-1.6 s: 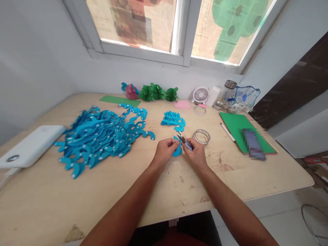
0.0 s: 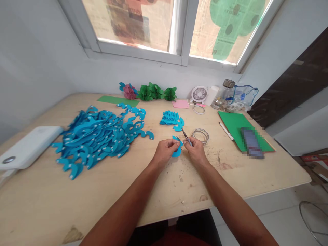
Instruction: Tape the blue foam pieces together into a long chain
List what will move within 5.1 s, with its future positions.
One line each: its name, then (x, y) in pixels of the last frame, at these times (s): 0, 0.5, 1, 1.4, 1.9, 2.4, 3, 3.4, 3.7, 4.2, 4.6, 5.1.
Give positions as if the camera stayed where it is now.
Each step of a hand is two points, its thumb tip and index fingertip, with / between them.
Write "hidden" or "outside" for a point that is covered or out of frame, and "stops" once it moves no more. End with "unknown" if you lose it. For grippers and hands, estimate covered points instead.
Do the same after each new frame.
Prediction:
left hand: (181, 144)/(180, 149) (179, 143)/(179, 148) (180, 144)/(179, 149) (180, 145)/(179, 150) (178, 143)/(177, 148) (178, 144)/(177, 141) (179, 145)/(179, 142) stops

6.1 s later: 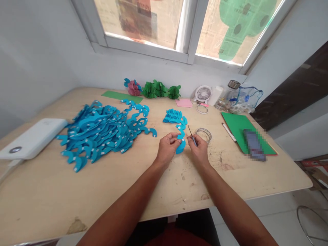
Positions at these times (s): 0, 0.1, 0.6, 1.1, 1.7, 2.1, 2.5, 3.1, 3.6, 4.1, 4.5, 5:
blue-handled thread snips: (193, 137) (191, 137) (190, 137) (190, 137) (189, 140) (185, 142) (180, 145) (178, 147) (189, 141) (189, 139) stops
short chain of curved blue foam pieces: (181, 141) (182, 141) (183, 141) (183, 141) (178, 137) (174, 134) (173, 135) (171, 136) (175, 137) (176, 138) (176, 137) (181, 138)
left hand: (183, 142)/(181, 136) (183, 142)/(182, 136) (186, 142)/(184, 140) (186, 141)/(184, 143) (183, 140)/(179, 138) (177, 134)/(175, 134) (176, 135)/(173, 137) (177, 140)/(172, 138) (181, 142)/(176, 140) (184, 141)/(182, 141) (183, 141)/(183, 143) (186, 146)/(183, 146)
right hand: (189, 139)/(187, 141) (188, 139)/(186, 142) (186, 140)/(187, 143) (187, 140)/(186, 143) (187, 142)/(186, 144) (184, 146)/(183, 147) (184, 149)/(182, 149) (183, 151)/(181, 150) (184, 143)/(184, 146) stops

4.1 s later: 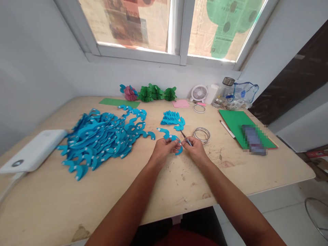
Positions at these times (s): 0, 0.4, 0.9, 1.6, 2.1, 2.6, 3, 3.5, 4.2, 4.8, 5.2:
blue-handled thread snips: (187, 139) (189, 136) (187, 137) (192, 134) (189, 135) (190, 135) (191, 135) (191, 135) (190, 136) (189, 139) (189, 139)
short chain of curved blue foam pieces: (174, 139) (173, 138) (178, 138) (182, 140) stops
left hand: (182, 141)/(179, 142) (180, 141)/(181, 144) (184, 146)/(182, 146) (181, 144)/(182, 146) (185, 142)/(185, 144) (185, 142)/(186, 143) stops
right hand: (182, 143)/(183, 145) (183, 140)/(185, 143) (182, 142)/(184, 144) (186, 138)/(188, 140) (183, 139)/(185, 141) (184, 139)/(186, 140) (185, 139)/(186, 140) (185, 139)/(186, 141) (185, 140)/(185, 142) stops

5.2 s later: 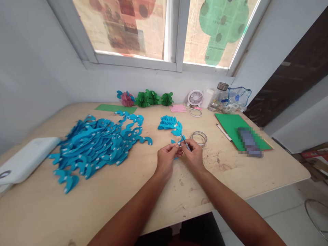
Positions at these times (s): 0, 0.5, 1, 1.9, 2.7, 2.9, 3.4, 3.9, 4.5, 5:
blue-handled thread snips: (186, 143) (186, 143) (186, 143) (185, 144) (191, 138) (191, 138) (189, 139) (185, 142) (183, 145) (183, 145)
left hand: (181, 146)/(182, 146) (182, 146)/(182, 147) (181, 146)/(182, 147) (180, 145)/(180, 147) (180, 145)/(180, 147) (181, 146)/(181, 148) (181, 146)/(181, 150) (173, 140)/(173, 140) stops

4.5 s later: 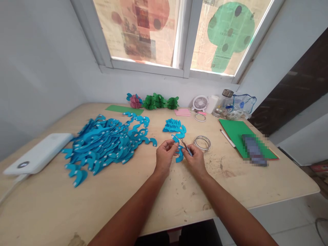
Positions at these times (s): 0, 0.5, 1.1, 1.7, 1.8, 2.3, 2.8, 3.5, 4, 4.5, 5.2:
short chain of curved blue foam pieces: (178, 148) (178, 148) (177, 149) (175, 149) (175, 149) (176, 149) (174, 150) stops

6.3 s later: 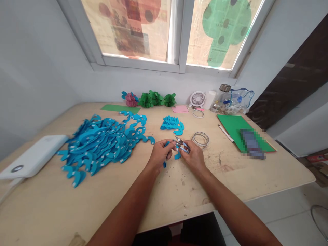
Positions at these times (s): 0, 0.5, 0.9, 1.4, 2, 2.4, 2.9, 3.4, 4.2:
blue-handled thread snips: (182, 146) (185, 151) (187, 158) (188, 161) (189, 163) (189, 162) (188, 155) (187, 153) (184, 147)
left hand: (178, 143)/(175, 146) (179, 145)/(177, 149) (182, 148)/(179, 152) (184, 148)/(179, 154) (184, 149)/(180, 154) (185, 150)/(180, 154) (180, 146)/(176, 150) (180, 145)/(177, 151) (179, 145)/(177, 148)
right hand: (181, 150)/(180, 145) (185, 144)/(182, 141) (185, 143)/(185, 147) (186, 145)/(186, 149) (186, 145)/(186, 149) (185, 146)/(184, 150) (188, 142)/(187, 145) (188, 141)/(187, 144) (182, 152)/(179, 153)

